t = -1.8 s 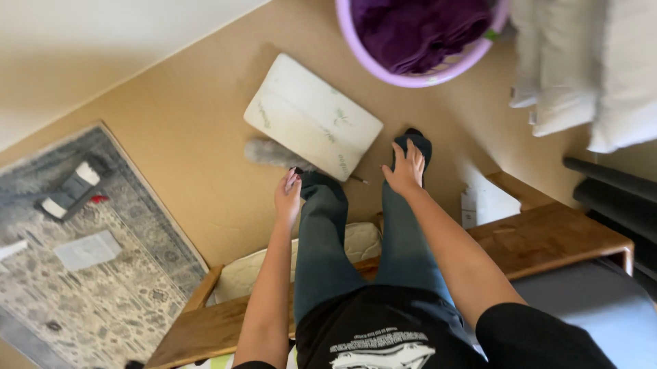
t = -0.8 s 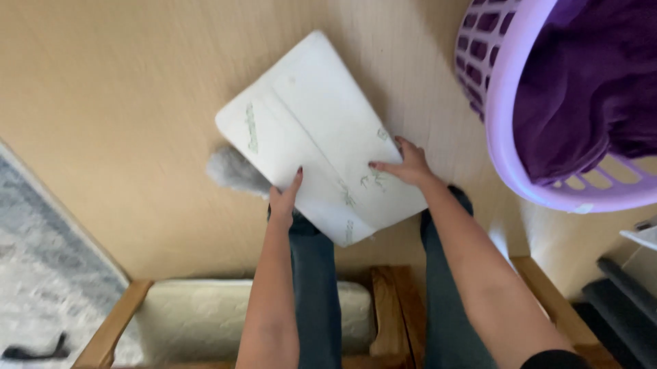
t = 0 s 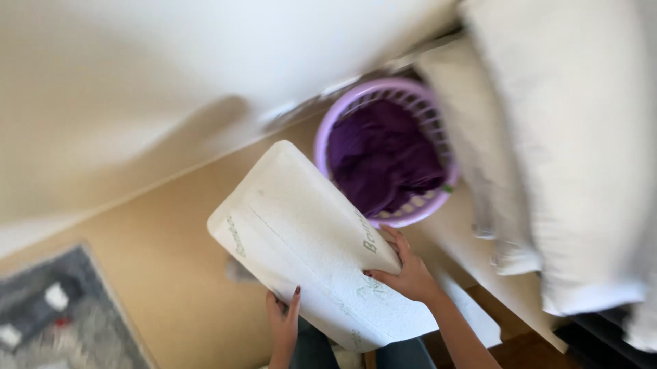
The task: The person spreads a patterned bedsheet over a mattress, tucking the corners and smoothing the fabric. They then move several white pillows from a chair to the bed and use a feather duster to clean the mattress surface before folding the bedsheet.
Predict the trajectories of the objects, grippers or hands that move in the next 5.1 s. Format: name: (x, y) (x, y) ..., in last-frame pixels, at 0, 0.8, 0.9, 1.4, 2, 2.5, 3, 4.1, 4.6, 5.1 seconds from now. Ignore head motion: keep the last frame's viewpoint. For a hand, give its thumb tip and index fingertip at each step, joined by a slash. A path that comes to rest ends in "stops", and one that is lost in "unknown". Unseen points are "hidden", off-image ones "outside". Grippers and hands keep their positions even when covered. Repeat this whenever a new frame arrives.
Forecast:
white bamboo-print pillow: (313, 251) outside outside outside hidden hidden hidden hidden hidden hidden
grey feather duster: (238, 271) (238, 271) (238, 271) (238, 271) (238, 271) (238, 271) (249, 269) outside outside outside
left hand: (296, 296)/(283, 287) outside outside (534, 326)/(536, 288) (296, 328)/(298, 316) (291, 318)/(292, 314) (284, 307)/(289, 298) outside outside outside

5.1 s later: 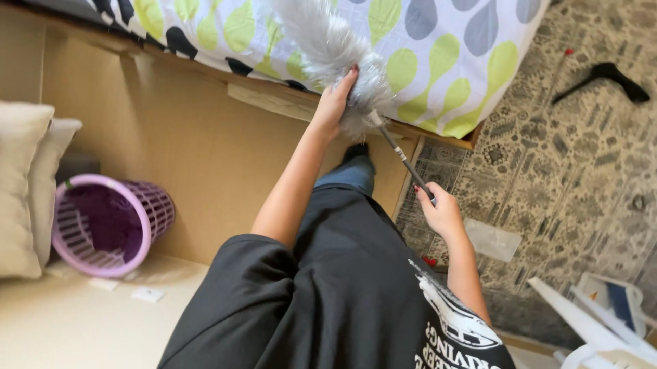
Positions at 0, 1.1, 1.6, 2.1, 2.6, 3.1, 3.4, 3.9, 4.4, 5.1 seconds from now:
grey feather duster: (347, 72) outside outside outside outside (353, 13) (364, 8) stops
green, black and grey patterned bedsheet: (411, 51) (413, 23) outside outside outside outside outside outside outside outside
left hand: (351, 73)/(361, 70) (417, 115)/(417, 122) (495, 101)/(502, 112) outside outside (560, 20)/(547, 27) (503, 54)/(474, 70) (515, 23)/(491, 56) outside outside
right hand: (416, 192)/(419, 195) (650, 46)/(640, 58) (562, 8)/(555, 20) outside outside (462, 26)/(440, 22) outside outside unknown

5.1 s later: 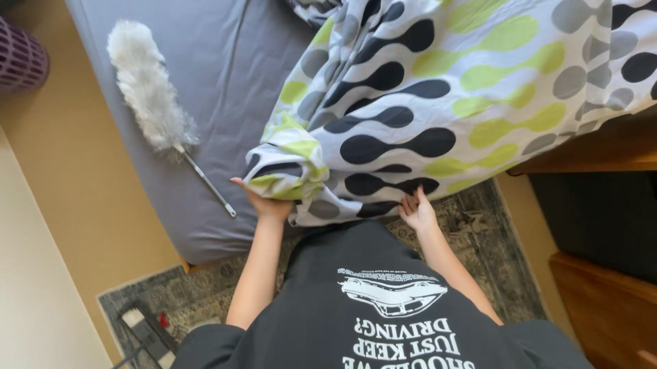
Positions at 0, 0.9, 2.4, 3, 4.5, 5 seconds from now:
green, black and grey patterned bedsheet: (441, 108) (486, 82) (526, 12) (550, 18) outside outside
left hand: (258, 171)/(279, 155) (380, 178)/(384, 182) (390, 100)/(372, 100) (555, 132)/(534, 75) outside outside
right hand: (420, 183)/(409, 184) (525, 165)/(504, 157) (637, 96)/(635, 81) (557, 100)/(540, 99) outside outside

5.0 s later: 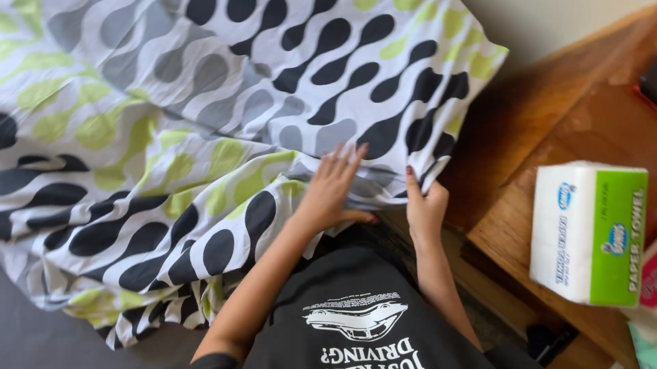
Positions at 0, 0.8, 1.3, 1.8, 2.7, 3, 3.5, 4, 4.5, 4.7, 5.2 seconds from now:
green, black and grey patterned bedsheet: (226, 154) (225, 130) (224, 135) (176, 139) (225, 107) (245, 89) (253, 70) (179, 76) (96, 232) (121, 227) (91, 286)
left hand: (371, 216)/(356, 149) (343, 198)/(363, 172) (312, 209)/(330, 177) (250, 177)/(285, 172) (359, 172)/(358, 175) (362, 168)/(362, 169) (365, 157)/(367, 153) (253, 135)/(248, 121) (82, 314)/(88, 299) (104, 345)/(98, 335) (175, 306)/(139, 294)
right hand: (413, 169)/(410, 175) (427, 127)/(423, 121) (467, 135)/(463, 131) (339, 206)/(362, 213) (469, 70)/(460, 78) (487, 46)/(478, 52) (506, 42)/(499, 48) outside (220, 213)/(222, 217) (219, 202)/(227, 205) (164, 344)/(133, 323)

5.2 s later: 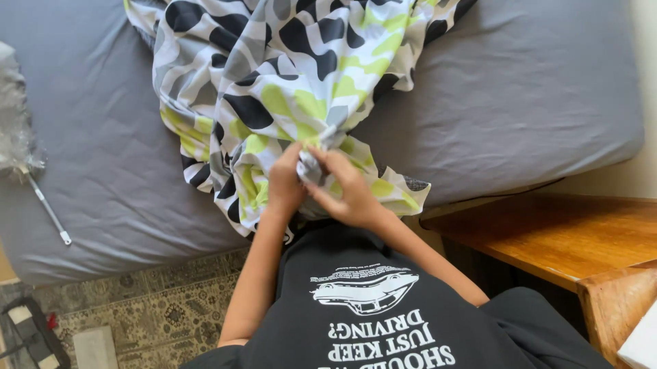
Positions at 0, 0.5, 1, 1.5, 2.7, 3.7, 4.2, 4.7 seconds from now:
green, black and grey patterned bedsheet: (293, 97) (235, 163) (260, 144) (270, 124) (281, 121) (285, 116) (270, 110) (257, 129)
left hand: (317, 168)/(304, 136) (51, 237)/(43, 224) outside (176, 157)/(152, 149) (141, 151)/(140, 152) (332, 127)/(328, 130) (289, 106)/(300, 106) (356, 196)/(357, 197)
right hand: (312, 188)/(314, 149) (332, 94)/(348, 66) (440, 110)/(420, 87) (338, 111)/(343, 97) (417, 37)/(410, 43) (323, 180)/(318, 177) (321, 150)/(310, 132) (316, 144)/(308, 128)

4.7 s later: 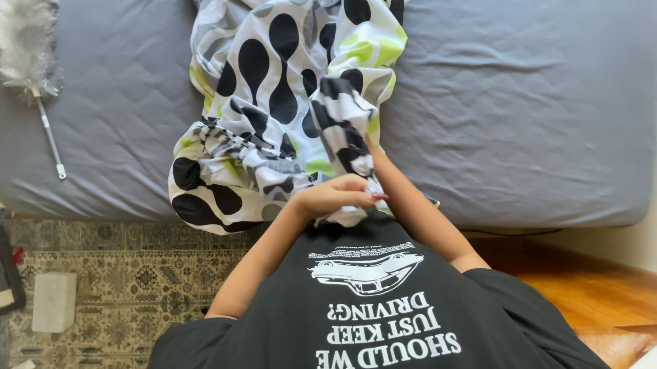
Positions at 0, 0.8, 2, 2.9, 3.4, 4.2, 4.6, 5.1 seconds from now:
green, black and grey patterned bedsheet: (287, 113) (313, 133) (302, 153) (320, 152) (315, 145) (322, 156) (325, 140) (319, 144)
left hand: (372, 202)/(372, 204) (256, 150)/(267, 142) (341, 178)/(354, 161) (278, 156)/(285, 144) (293, 186)/(280, 167) (219, 135)/(240, 145) (274, 149)/(261, 140) (359, 212)/(369, 199)
right hand: (338, 142)/(334, 125) (415, 176)/(418, 163) (362, 179)/(365, 157) (463, 143)/(471, 113) (382, 151)/(387, 139) (487, 177)/(483, 163) (424, 152)/(430, 133) (348, 166)/(359, 168)

